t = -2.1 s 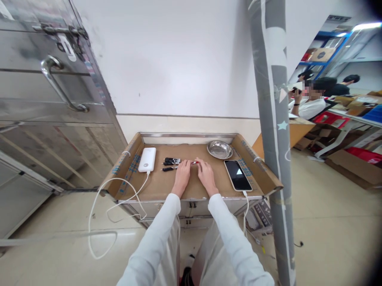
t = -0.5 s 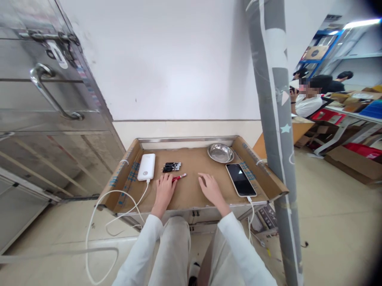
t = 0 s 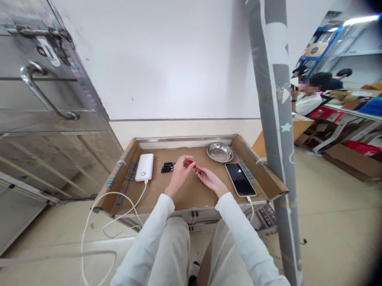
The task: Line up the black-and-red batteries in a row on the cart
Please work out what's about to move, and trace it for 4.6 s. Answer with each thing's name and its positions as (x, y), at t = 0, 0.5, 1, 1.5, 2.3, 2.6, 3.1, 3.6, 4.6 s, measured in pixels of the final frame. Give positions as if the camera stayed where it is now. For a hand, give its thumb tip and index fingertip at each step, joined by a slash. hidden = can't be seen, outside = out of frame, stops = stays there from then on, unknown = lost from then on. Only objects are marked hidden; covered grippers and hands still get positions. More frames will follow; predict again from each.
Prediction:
black pen: (169, 170) (169, 170) (169, 170) (169, 170) (179, 178) (192, 171) (187, 171) (194, 169) (192, 172)
left hand: (193, 163)/(192, 159) (187, 168)/(190, 168) (192, 176)/(192, 176) (182, 170)/(182, 169) (179, 180)/(179, 178) (195, 170)/(193, 165) (182, 169)/(181, 167) (193, 176)/(194, 173) (187, 172)/(189, 173)
right hand: (198, 167)/(195, 168) (194, 173)/(190, 173) (198, 176)/(197, 176) (200, 171)/(197, 170) (192, 169)/(190, 168) (196, 170)/(194, 169) (198, 173)/(197, 170) (204, 168)/(203, 166) (198, 174)/(197, 173)

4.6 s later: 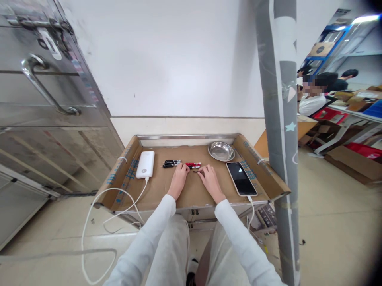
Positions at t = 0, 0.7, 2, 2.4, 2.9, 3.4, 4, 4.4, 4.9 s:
black pen: (171, 166) (172, 166) (192, 171) (188, 171) (192, 170) stops
black pen: (172, 163) (172, 163) (172, 163) (172, 163) (172, 163) (171, 164) (172, 166) (182, 172) (185, 163)
left hand: (189, 169)/(190, 171) (170, 169)/(170, 166) (191, 174)/(191, 171) (184, 174)/(187, 171) (188, 171)/(189, 171) (181, 168)/(180, 165) (172, 168)/(171, 165) (181, 173)/(182, 170) (180, 162)/(179, 158)
right hand: (200, 172)/(198, 171) (199, 169)/(196, 169) (200, 170)/(197, 168) (195, 178)/(192, 172) (198, 172)/(194, 171) (199, 170)/(195, 169) (192, 171)/(190, 172) (194, 167)/(192, 165) (198, 170)/(197, 167)

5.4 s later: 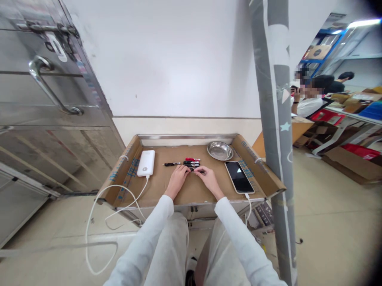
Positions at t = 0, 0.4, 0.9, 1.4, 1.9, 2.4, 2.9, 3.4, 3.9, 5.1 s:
black pen: (173, 164) (173, 164) (173, 164) (172, 163) (184, 167) (189, 163) (187, 168) (192, 171) (193, 173) (192, 169)
left hand: (189, 172)/(191, 173) (187, 177)/(190, 174) (189, 171)/(190, 170) (178, 166)/(178, 163) (181, 169)/(182, 167) (185, 163)/(184, 156) (183, 168)/(182, 165) (192, 179)/(194, 175) (188, 176)/(190, 176) (173, 167)/(172, 162)
right hand: (196, 172)/(195, 171) (195, 176)/(191, 175) (198, 171)/(195, 171) (200, 170)/(197, 170) (196, 163)/(194, 163) (195, 166)/(193, 165) (199, 170)/(199, 166) (198, 171)/(196, 169) (197, 177)/(195, 174) (205, 170)/(203, 163)

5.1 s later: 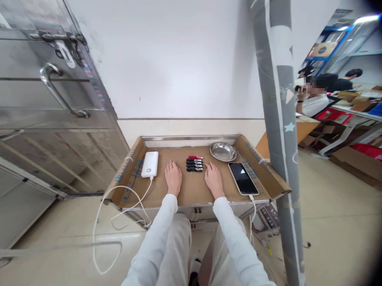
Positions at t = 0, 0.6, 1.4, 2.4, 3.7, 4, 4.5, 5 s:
black pen: (195, 170) (194, 170) (195, 168) (195, 169) (176, 164) stops
left hand: (176, 168)/(175, 163) (190, 175)/(190, 174) (192, 169)/(193, 168) (195, 171)/(196, 169) (192, 170)/(193, 168) (192, 170)/(194, 169) stops
right hand: (208, 171)/(206, 164) (202, 172)/(199, 172) (200, 169)/(197, 167) (205, 166)/(203, 165) (201, 169)/(200, 169) (200, 169)/(199, 169) stops

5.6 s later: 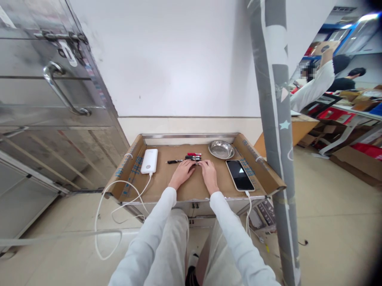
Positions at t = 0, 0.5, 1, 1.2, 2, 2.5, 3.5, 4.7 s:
black pen: (194, 159) (194, 159) (194, 159) (194, 159) (195, 160) (195, 161) (186, 163) (174, 163)
black pen: (194, 163) (192, 164) (176, 162) stops
left hand: (194, 169)/(197, 163) (193, 166)/(194, 164) (180, 164)/(181, 163) (179, 163)/(180, 161) (194, 162)/(195, 162) (193, 164)/(197, 162) (188, 165)/(189, 162) (191, 160)/(192, 160)
right hand: (202, 165)/(198, 163) (199, 166)/(195, 161) (202, 166)/(197, 161) (201, 165)/(198, 162) (202, 164)/(201, 163) (199, 164)/(196, 164) (194, 170)/(193, 156) (201, 161)/(200, 160)

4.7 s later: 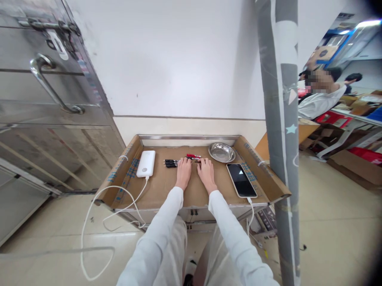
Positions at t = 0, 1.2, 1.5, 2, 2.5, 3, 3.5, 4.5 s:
red pen: (194, 156) (194, 156) (194, 156) (194, 156) (194, 156) (194, 156) (194, 156) (192, 168)
black pen: (193, 160) (194, 169) (193, 168) (172, 169) stops
left hand: (191, 163)/(191, 163) (197, 171)/(196, 169) (194, 171)/(195, 167) (179, 170)/(178, 167) (188, 166)/(189, 162) (191, 165)/(192, 165) (191, 165)/(196, 162) (189, 170)/(189, 168)
right hand: (201, 164)/(199, 163) (206, 168)/(204, 166) (202, 170)/(199, 167) (195, 166)/(191, 158) (200, 164)/(197, 159) (199, 164)/(198, 164) (198, 165)/(195, 166) (200, 168)/(197, 167)

